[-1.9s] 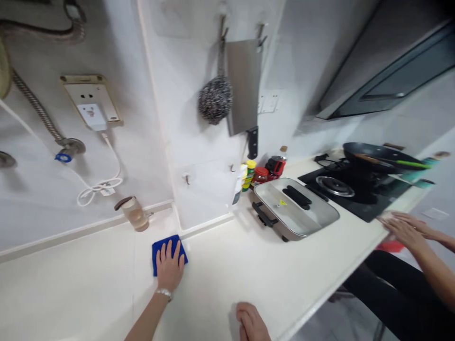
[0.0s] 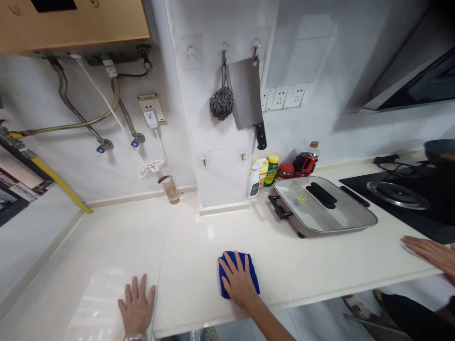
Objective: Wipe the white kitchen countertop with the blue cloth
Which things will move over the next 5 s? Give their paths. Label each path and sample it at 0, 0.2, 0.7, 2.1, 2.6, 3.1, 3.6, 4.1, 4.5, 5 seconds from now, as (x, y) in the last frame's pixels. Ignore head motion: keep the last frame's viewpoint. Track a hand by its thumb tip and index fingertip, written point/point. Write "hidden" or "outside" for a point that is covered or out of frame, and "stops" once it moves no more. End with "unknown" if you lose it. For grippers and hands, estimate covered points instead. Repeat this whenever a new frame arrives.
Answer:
blue cloth: (238, 275) (271, 277) (292, 259) (262, 249) (268, 270) (265, 268) (253, 265) (249, 267) (245, 262) (227, 261)
right hand: (225, 279)/(218, 261) (258, 275)/(252, 257) (279, 250)/(282, 239) (246, 247)/(247, 234) (259, 279)/(260, 255) (256, 271)/(258, 255) (245, 274)/(251, 259) (254, 269)/(258, 268) (266, 256)/(268, 259) (244, 252)/(246, 257)

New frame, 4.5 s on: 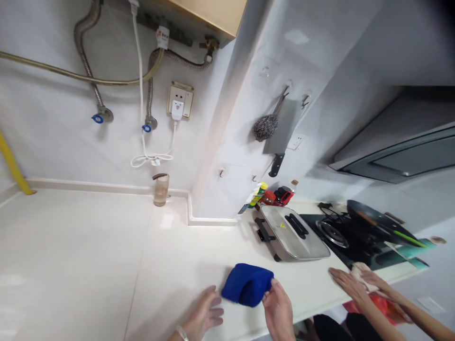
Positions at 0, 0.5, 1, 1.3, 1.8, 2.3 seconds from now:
blue cloth: (247, 284) (233, 283) (231, 289) (223, 288) (202, 299) (198, 289)
left hand: (216, 290)/(215, 290) (225, 302)/(219, 268) (221, 280)/(219, 269) (195, 280)/(205, 279) (188, 259)/(195, 259) (180, 252)/(183, 251)
right hand: (272, 280)/(269, 282) (258, 274)/(255, 279) (254, 262)/(247, 260) (249, 259)/(243, 263) (233, 258)/(227, 259) (225, 253)/(220, 252)

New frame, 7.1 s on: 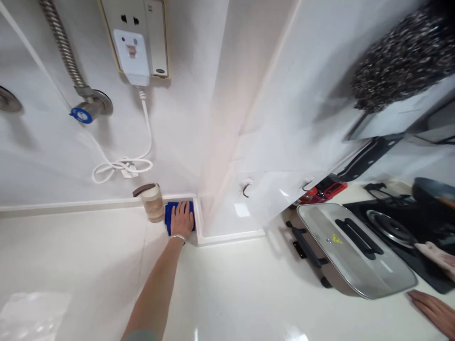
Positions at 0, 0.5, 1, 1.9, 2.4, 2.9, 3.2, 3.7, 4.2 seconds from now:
blue cloth: (179, 217) (180, 248) (224, 330) outside (293, 289) (277, 238) (272, 226) (279, 246) outside
left hand: (191, 213)/(190, 202) (194, 244)/(191, 228) (241, 328)/(238, 299) (178, 293)/(166, 277) (188, 288)/(172, 275) (187, 287)/(171, 274) (186, 287)/(170, 274) (188, 287)/(171, 274) (191, 287)/(173, 273)

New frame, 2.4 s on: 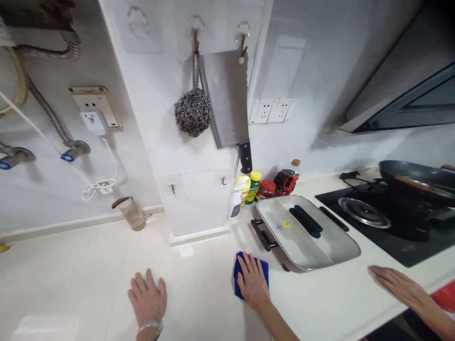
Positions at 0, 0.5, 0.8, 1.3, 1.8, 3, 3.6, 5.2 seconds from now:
blue cloth: (251, 276) (243, 235) (240, 224) (243, 240) (266, 319) (336, 288) (307, 317) (228, 336)
right hand: (241, 274)/(238, 257) (236, 231)/(240, 221) (238, 224)/(245, 214) (235, 239)/(239, 227) (262, 337)/(250, 306) (316, 272)/(326, 266) (288, 301)/(298, 285) (243, 331)/(244, 314)

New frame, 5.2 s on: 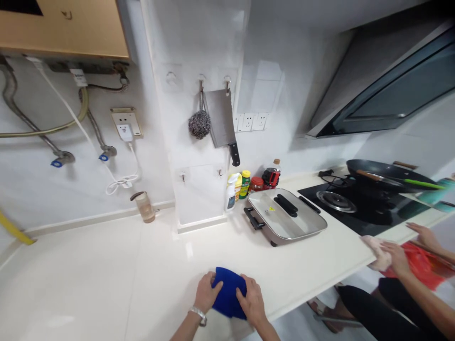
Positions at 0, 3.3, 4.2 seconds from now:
blue cloth: (229, 292) (189, 268) (240, 280)
left hand: (220, 283)/(219, 279) (202, 271)/(198, 255) (178, 251)/(171, 246)
right hand: (240, 287)/(241, 277) (236, 303)/(231, 292) (230, 281)/(228, 260)

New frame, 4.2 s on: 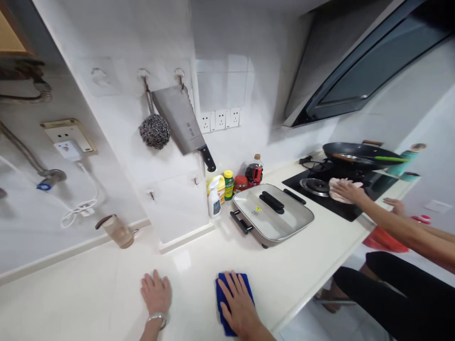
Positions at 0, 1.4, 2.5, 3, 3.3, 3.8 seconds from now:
blue cloth: (235, 301) (224, 228) (271, 290) (230, 240) (226, 226) (227, 234)
right hand: (224, 304)/(219, 281) (220, 225)/(221, 216) (268, 298)/(264, 275) (224, 240)/(226, 226) (225, 226)/(226, 215) (222, 234)/(226, 223)

